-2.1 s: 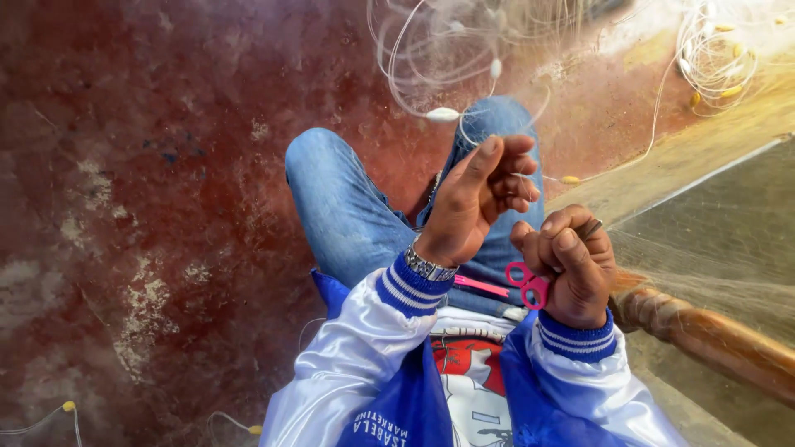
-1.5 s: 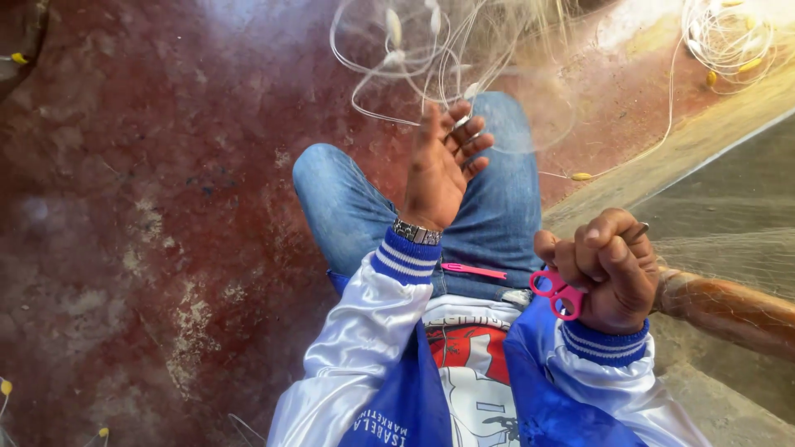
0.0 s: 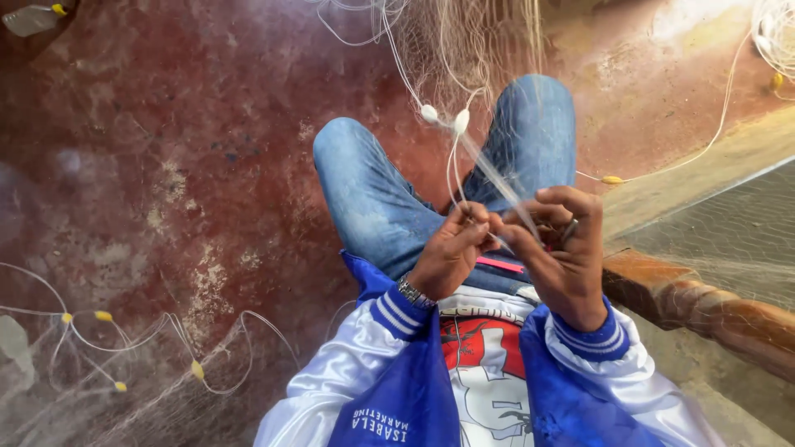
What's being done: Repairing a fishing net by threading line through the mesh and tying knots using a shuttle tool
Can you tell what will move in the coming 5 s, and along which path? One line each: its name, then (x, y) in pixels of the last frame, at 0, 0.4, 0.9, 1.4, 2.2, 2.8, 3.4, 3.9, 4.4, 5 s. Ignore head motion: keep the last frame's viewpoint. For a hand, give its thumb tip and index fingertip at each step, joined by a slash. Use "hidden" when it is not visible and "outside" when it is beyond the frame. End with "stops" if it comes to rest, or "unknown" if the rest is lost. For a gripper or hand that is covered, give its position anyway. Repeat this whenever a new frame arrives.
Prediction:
pink-handled scissors: (562, 242) (598, 274) (583, 265) (584, 248) (464, 241) (589, 263) (587, 259) (600, 254) (576, 215) (483, 221)
fishing net with white float line: (460, 99) (506, 96) (440, 107) (416, 113) (399, 108) (455, 92) (419, 97) (404, 103) (384, 124) (387, 140)
left hand: (482, 225)/(482, 215) (491, 137)/(556, 162) (352, 213)/(360, 203) (318, 225)/(330, 211) (311, 264)/(319, 279) (347, 202)/(349, 209) (350, 199)/(361, 190) (333, 197)/(344, 180) (367, 210)/(374, 192) (371, 210)/(377, 191)
right hand: (502, 234)/(540, 195) (545, 270)/(567, 234) (538, 253)/(577, 201) (533, 239)/(560, 195) (471, 156)/(415, 167) (615, 210)/(598, 185) (608, 215)/(600, 211) (636, 199)/(626, 197) (617, 185)/(604, 159) (482, 227)/(475, 218)

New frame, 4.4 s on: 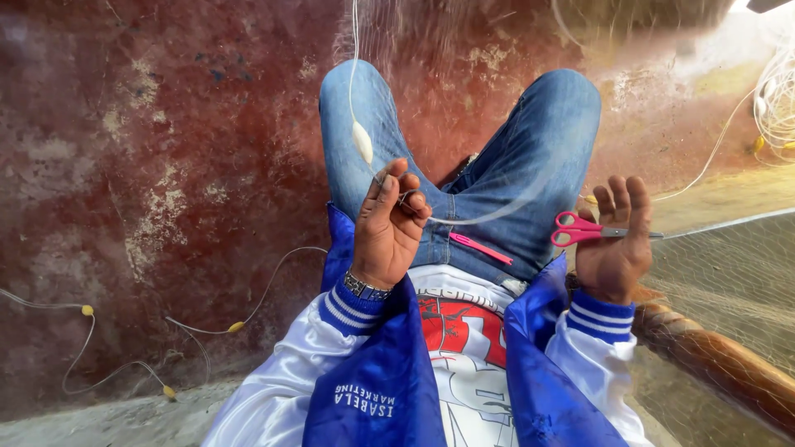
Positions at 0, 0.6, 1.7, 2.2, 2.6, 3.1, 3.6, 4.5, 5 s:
pink-handled scissors: (593, 231) (507, 220) (480, 218) (480, 219) (487, 208) (482, 261) (509, 235) (494, 226) (491, 233)
fishing net with white float line: (429, 93) (424, 112) (432, 126) (432, 127) (428, 119) (484, 126) (443, 127) (460, 134) (464, 134)
left hand: (389, 184)/(400, 166) (390, 185)/(400, 166) (401, 190)/(412, 173) (401, 190)/(412, 173) (413, 189)/(428, 172) (469, 178)/(474, 161) (407, 198)/(413, 189) (445, 210)/(461, 205) (452, 214)/(466, 211)
right hand: (644, 210)/(634, 181) (506, 226)/(498, 215) (480, 213)/(471, 208) (481, 213)/(468, 208) (488, 210)/(489, 203) (470, 258)/(462, 243) (499, 227)/(494, 221) (486, 222)/(480, 217) (481, 225)/(478, 222)

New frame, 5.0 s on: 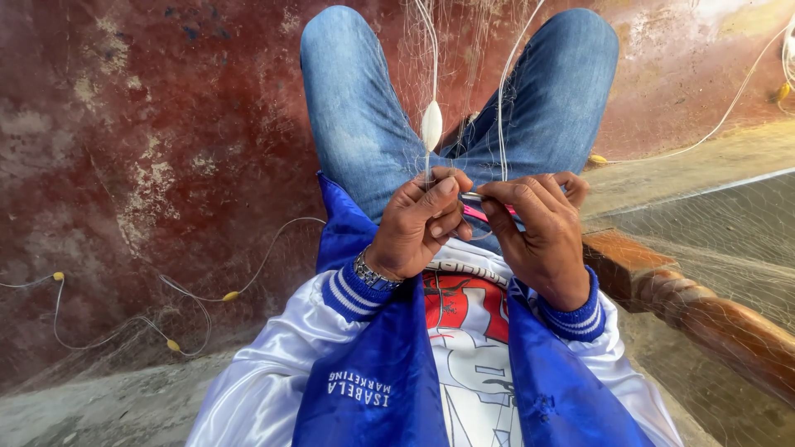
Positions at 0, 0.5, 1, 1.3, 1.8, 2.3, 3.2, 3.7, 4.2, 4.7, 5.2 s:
pink-handled scissors: (494, 206) (495, 209) (492, 192) (500, 197) (499, 199) (516, 173) (488, 168) (623, 149) (512, 140) (619, 193) (657, 247)
fishing net with white float line: (465, 93) (466, 93) (470, 94) (464, 94) (459, 94) (461, 91) (471, 85) (462, 83) (433, 64) (451, 46) outside
left hand: (451, 185)/(467, 182) (454, 185)/(469, 185) (451, 185)/(468, 183) (454, 188)/(469, 182) (455, 185)/(468, 181) (452, 185)/(468, 180) (455, 191)/(471, 187) (431, 187)/(443, 183) (368, 204)/(380, 201) (299, 161)/(307, 154) (335, 134)/(340, 135)
right hand: (483, 198)/(480, 194) (480, 199)/(476, 193) (489, 199)/(487, 188) (485, 190)/(485, 182) (478, 186)/(478, 177) (497, 167)/(497, 161) (487, 141)/(482, 137) (682, 108)/(652, 103) (534, 91)/(522, 99) (668, 159)/(655, 153) (703, 222)/(695, 216)

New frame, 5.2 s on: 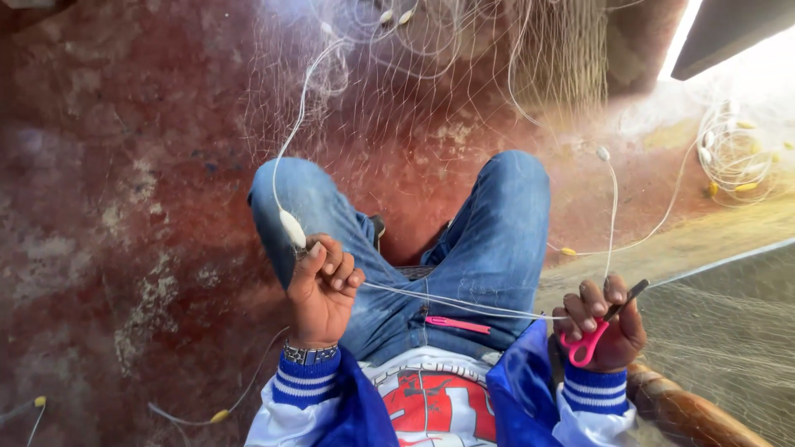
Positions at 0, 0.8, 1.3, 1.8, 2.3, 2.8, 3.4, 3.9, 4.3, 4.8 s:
pink-handled scissors: (598, 328) (605, 375) (586, 388) (595, 402) (586, 375) (536, 366) (529, 353) (505, 331) (495, 293) (470, 287)
fishing net with white float line: (435, 124) (476, 123) (504, 125) (521, 127) (455, 150) (385, 178) (357, 173) (360, 167) (324, 183) (332, 186)
left hand: (319, 249)/(322, 249) (384, 195)/(391, 188) (470, 178)/(522, 149) (531, 154)/(580, 138) (430, 197)/(454, 197) (273, 249)/(295, 249) (304, 251)/(306, 236) (323, 279)/(326, 264) (335, 301)/(333, 289) (320, 315)/(325, 307)
right hand: (628, 303)/(620, 299) (641, 358)/(631, 351) (617, 383)/(606, 374) (628, 401)/(613, 392) (622, 365)/(610, 357) (554, 356)/(546, 356) (550, 339)/(536, 338) (521, 307)/(511, 308) (505, 288)/(500, 281) (459, 287)/(454, 280)

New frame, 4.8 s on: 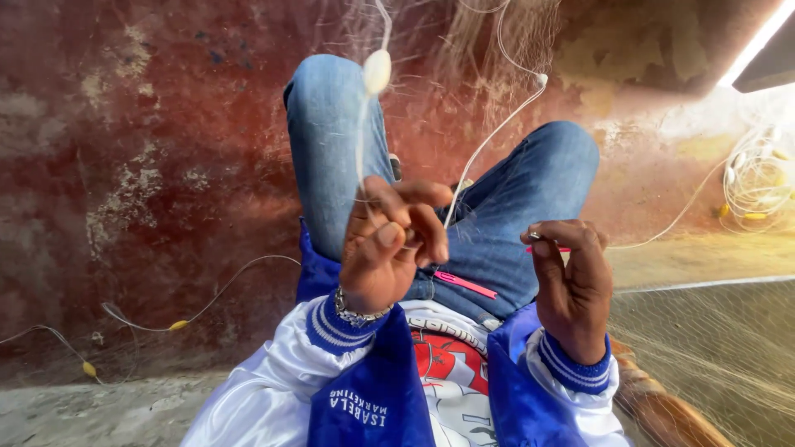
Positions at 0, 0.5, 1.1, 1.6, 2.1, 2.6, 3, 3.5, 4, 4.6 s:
pink-handled scissors: (544, 243) (524, 241) (516, 247) (517, 247) (521, 239) (514, 239) (514, 235) (523, 250) (557, 243) (581, 258)
fishing net with white float line: (453, 87) (496, 109) (490, 111) (494, 112) (493, 108) (494, 108) (494, 108) (501, 109) (491, 100) (479, 77)
left hand: (395, 230)/(399, 223) (438, 249)/(444, 244) (439, 248)/(448, 236) (443, 248)/(451, 234) (440, 246)/(453, 230) (444, 247)/(457, 230) (444, 242)/(457, 225) (455, 242)/(470, 231) (420, 190)/(453, 186) (383, 166)/(385, 178)
right hand: (533, 240)/(526, 232) (504, 241)/(510, 236) (505, 236)/(511, 231) (505, 238)/(510, 230) (509, 234)/(514, 225) (499, 232)/(507, 221) (507, 235)/(508, 227) (543, 247)/(531, 240) (598, 240)/(585, 232) (614, 260)/(606, 251)

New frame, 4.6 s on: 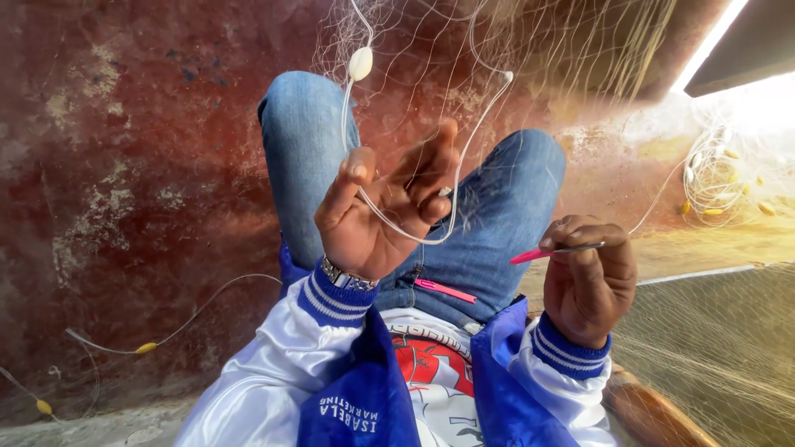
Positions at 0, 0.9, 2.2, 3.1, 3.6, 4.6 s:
pink-handled scissors: (551, 252) (554, 250) (496, 250) (505, 258) (486, 243) (479, 237)
fishing net with white float line: (441, 81) (479, 105) (454, 105) (443, 113) stops
left hand: (354, 170)/(356, 181) (418, 220)/(461, 180) (361, 193)/(384, 207) (378, 239)/(397, 244) (391, 245)/(405, 248) (385, 232)/(403, 234)
right hand: (582, 252)/(574, 244) (577, 250)/(572, 242) (496, 253)/(496, 245) (488, 255)/(495, 251) (479, 240)/(481, 230) (479, 240)/(478, 225)

